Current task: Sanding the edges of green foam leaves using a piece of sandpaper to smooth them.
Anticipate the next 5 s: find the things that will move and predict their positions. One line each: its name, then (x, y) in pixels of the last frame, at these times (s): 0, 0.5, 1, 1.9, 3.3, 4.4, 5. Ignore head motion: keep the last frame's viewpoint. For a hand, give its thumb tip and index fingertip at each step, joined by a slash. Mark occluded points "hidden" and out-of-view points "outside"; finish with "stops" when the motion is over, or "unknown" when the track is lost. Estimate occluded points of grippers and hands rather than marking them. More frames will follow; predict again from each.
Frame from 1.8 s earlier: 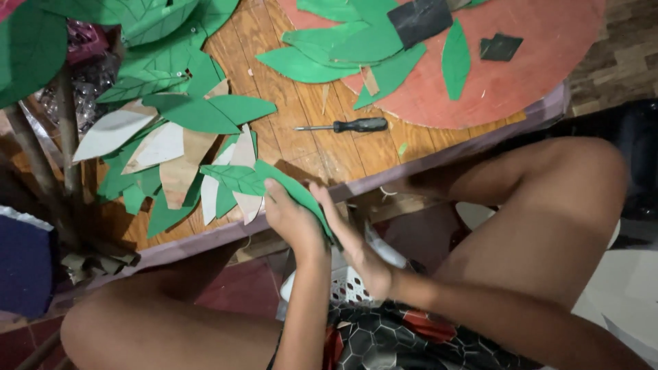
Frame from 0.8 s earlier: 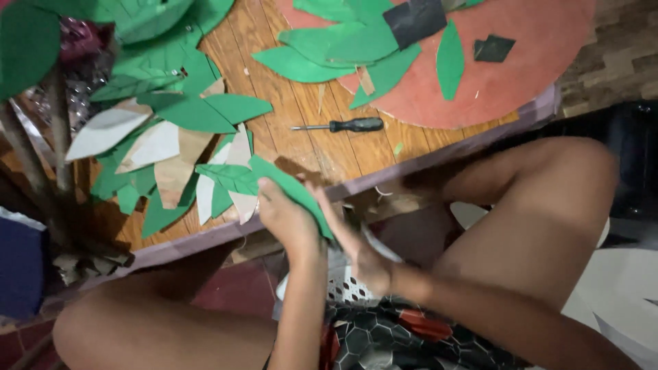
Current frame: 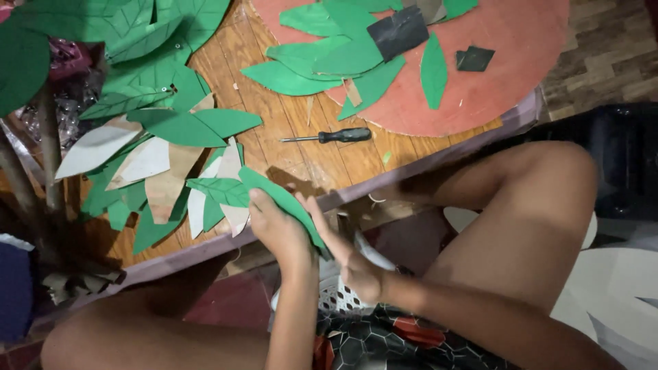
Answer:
green leaf cutout with brown back: (285, 202) (324, 207) (376, 236) (350, 214) (346, 215) (353, 229) (344, 221)
small dark sandpaper piece: hidden (322, 182) (354, 168) (373, 163) (334, 168) (337, 175) (347, 194)
left hand: (259, 184)/(282, 196) (304, 188)/(316, 199) (369, 216)/(362, 219) (340, 211)/(350, 203) (334, 197)/(331, 189) (337, 203)/(341, 190) (336, 195)/(342, 191)
right hand: (350, 278)/(310, 190) (334, 201)/(323, 154) (377, 165)/(343, 137) (416, 151)/(365, 124) (362, 183)/(333, 154) (358, 198)/(332, 141) (359, 213)/(343, 153)

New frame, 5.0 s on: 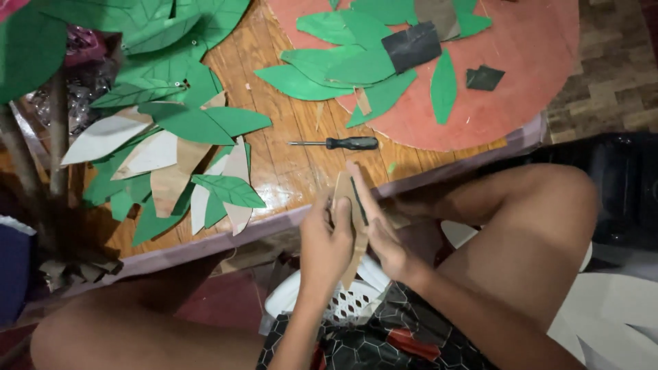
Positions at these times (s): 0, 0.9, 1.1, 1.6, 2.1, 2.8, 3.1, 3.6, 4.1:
green leaf cutout with brown back: (352, 226) (370, 230) (381, 230) (367, 242) (358, 239) (344, 218) (351, 215) (336, 210) (338, 212)
small dark sandpaper piece: (359, 200) (363, 172) (376, 163) (385, 174) (384, 175) (348, 200) (350, 180) (353, 211) (347, 200)
left hand: (347, 200)/(351, 196) (360, 197)/(365, 198) (373, 201)/(382, 197) (367, 207)/(376, 207) (359, 207)/(363, 203) (333, 193)/(337, 191) (338, 191)/(338, 187) (326, 187)/(328, 189) (322, 188)/(326, 189)
right hand: (372, 220)/(356, 159) (392, 195)/(366, 140) (436, 164)/(372, 146) (461, 157)/(378, 137) (463, 162)/(375, 136) (366, 216)/(338, 159) (350, 190)/(336, 149) (363, 237)/(345, 169) (354, 233)/(343, 165)

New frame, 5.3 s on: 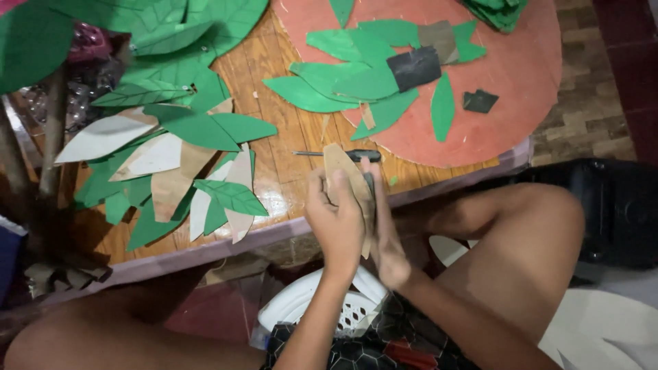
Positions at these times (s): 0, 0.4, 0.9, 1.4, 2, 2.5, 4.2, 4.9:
green leaf cutout with brown back: (354, 193) (353, 189) (329, 167) (350, 184) (363, 186) (374, 188) (371, 196) (375, 225)
small dark sandpaper piece: (370, 190) (373, 200) (355, 233) (373, 212) (392, 236) (402, 212) (376, 183) (379, 184)
left hand: (337, 176)/(337, 170) (335, 179)/(332, 173) (304, 150)/(308, 155) (326, 164)/(328, 171) (340, 162)/(340, 166) (358, 165)/(359, 174) (355, 177)/(352, 178) (367, 199)/(373, 196)
right hand: (378, 241)/(372, 171) (371, 242)/(374, 178) (375, 265)/(353, 183) (401, 236)/(363, 178) (422, 269)/(381, 186) (419, 249)/(396, 178) (404, 209)/(384, 175) (433, 233)/(386, 168)

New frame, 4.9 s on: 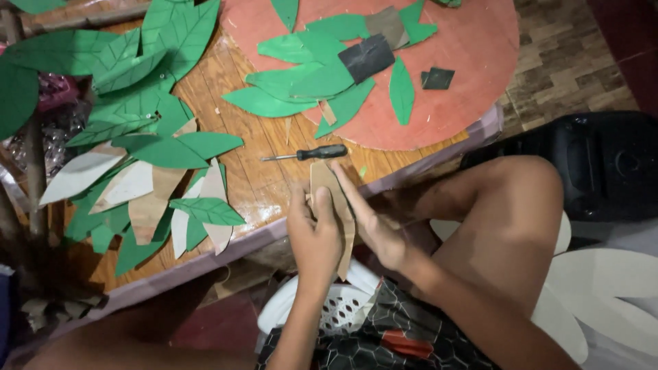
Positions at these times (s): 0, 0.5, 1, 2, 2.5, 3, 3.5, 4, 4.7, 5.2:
green leaf cutout with brown back: (337, 216) (348, 223) (349, 238) (318, 221) (315, 243) (334, 258) (327, 255) (328, 257) (338, 245) (326, 242)
small dark sandpaper piece: (338, 175) (337, 175) (341, 175) (336, 203) (328, 197) (359, 181) (353, 191) (348, 190) (345, 189) (335, 205)
left hand: (325, 191)/(332, 188) (336, 199)/(337, 189) (342, 214)/(349, 209) (324, 218)/(311, 202) (307, 219)/(329, 223) (320, 244)/(365, 224) (321, 234)/(336, 239) (287, 230)/(356, 229) (328, 210)/(345, 227) (311, 214)/(319, 211)
right hand: (375, 214)/(338, 158) (348, 193)/(332, 155) (380, 208)/(342, 152) (339, 234)/(317, 172) (337, 199)/(318, 182) (376, 169)/(350, 157) (375, 181)/(336, 171) (365, 187)/(333, 170) (352, 201)/(331, 168) (335, 225)/(320, 175)

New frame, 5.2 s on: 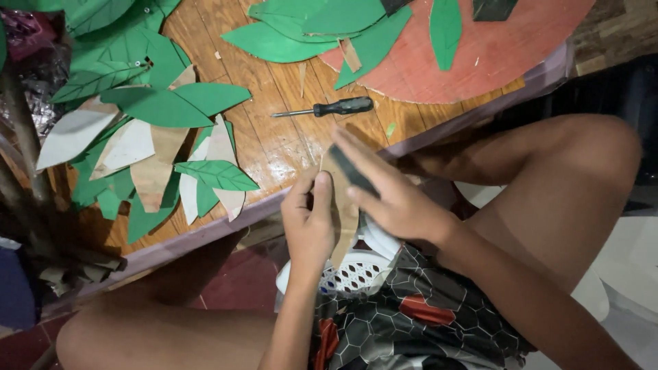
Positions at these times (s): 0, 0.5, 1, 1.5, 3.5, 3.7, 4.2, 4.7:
green leaf cutout with brown back: (340, 210) (328, 204) (324, 207) (329, 217) (347, 219) (338, 208) (332, 195) (337, 183)
small dark sandpaper piece: (352, 171) (363, 159) (343, 178) (335, 204) (344, 194) (339, 193) (339, 164) (367, 174)
left hand: (324, 180)/(332, 174) (307, 172)/(318, 166) (303, 172)/(312, 163) (309, 176)/(326, 184) (289, 170)/(336, 169) (268, 176)/(326, 159) (279, 173)/(339, 174) (296, 166)/(347, 162)
right hand: (351, 194)/(334, 134) (388, 148)/(345, 139) (358, 177)/(328, 163) (347, 194)/(321, 198) (352, 189)/(323, 189) (350, 183)/(321, 182) (348, 168)/(323, 152) (365, 172)/(365, 164)

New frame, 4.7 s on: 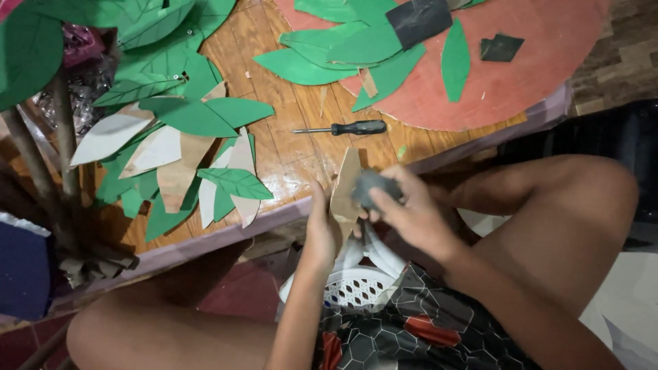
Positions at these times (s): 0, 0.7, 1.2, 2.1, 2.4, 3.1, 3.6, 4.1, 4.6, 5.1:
green leaf cutout with brown back: (345, 197) (343, 202) (348, 206) (317, 185) (317, 182) (325, 201) (343, 193) (336, 190) stops
small dark sandpaper piece: (374, 190) (349, 196) (356, 177) (342, 228) (342, 209) (373, 179) (382, 158) (359, 166) stops
left hand: (309, 178)/(355, 178) (308, 188)/(349, 183) (301, 193)/(365, 196) (293, 166)/(331, 154) (289, 166)/(329, 149) (312, 184)/(342, 171) (364, 200)/(344, 177) (351, 194)/(332, 178) (342, 188)/(325, 176) (345, 189)/(328, 176)
right hand: (373, 188)/(372, 181) (339, 194)/(350, 181) (341, 186)/(358, 173) (327, 227)/(345, 216) (331, 213)/(347, 203) (370, 179)/(379, 168) (384, 161)/(388, 155) (370, 182)/(378, 174) (365, 178)/(371, 175) (362, 177)/(367, 154)

